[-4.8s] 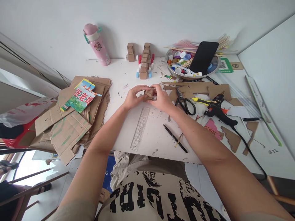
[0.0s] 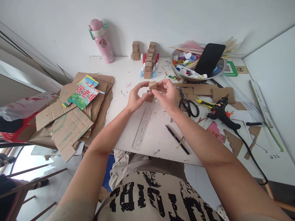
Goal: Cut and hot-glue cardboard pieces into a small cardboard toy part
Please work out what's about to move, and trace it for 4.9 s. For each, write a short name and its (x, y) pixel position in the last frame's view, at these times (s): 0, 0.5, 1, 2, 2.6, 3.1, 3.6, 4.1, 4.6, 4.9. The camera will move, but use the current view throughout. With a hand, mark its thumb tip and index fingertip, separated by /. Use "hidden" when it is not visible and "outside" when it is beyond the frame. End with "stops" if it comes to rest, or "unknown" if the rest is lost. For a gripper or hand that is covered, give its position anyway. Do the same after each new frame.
small folded cardboard piece: (153, 86) (150, 90) (150, 92) (151, 92) (151, 90) stops
black hot glue gun: (221, 112) (221, 112) (221, 112) (221, 112) (221, 112) (221, 112) (221, 112) (221, 112) (236, 98) (257, 79)
left hand: (153, 92)/(149, 83) (146, 94)/(150, 81) (149, 100)/(149, 84) (149, 98)/(151, 89) (151, 96)/(150, 88) (151, 92)/(146, 87) (150, 94)/(144, 87) (150, 94)/(143, 87) stops
right hand: (148, 90)/(154, 86) (149, 95)/(149, 87) (150, 95)/(149, 92) (154, 91)/(152, 86) (195, 90)/(196, 92) (199, 87)/(197, 92) (223, 85)/(224, 85) (221, 107)/(229, 103) unknown

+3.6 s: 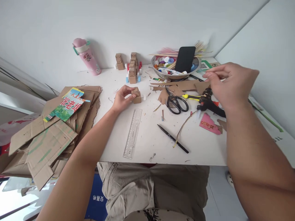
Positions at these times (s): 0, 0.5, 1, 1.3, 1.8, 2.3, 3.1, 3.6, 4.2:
black hot glue gun: (208, 103) (208, 103) (215, 82) (223, 55) (154, 87) (155, 88) (154, 90) (154, 90) (155, 92)
left hand: (136, 96)/(131, 92) (136, 96)/(130, 91) (137, 95)/(132, 92) (137, 94)/(131, 91) (133, 89)/(129, 88) (134, 90)/(129, 89) (135, 91)/(130, 90) stops
right hand: (202, 77)/(203, 77) (207, 100)/(213, 94) unknown

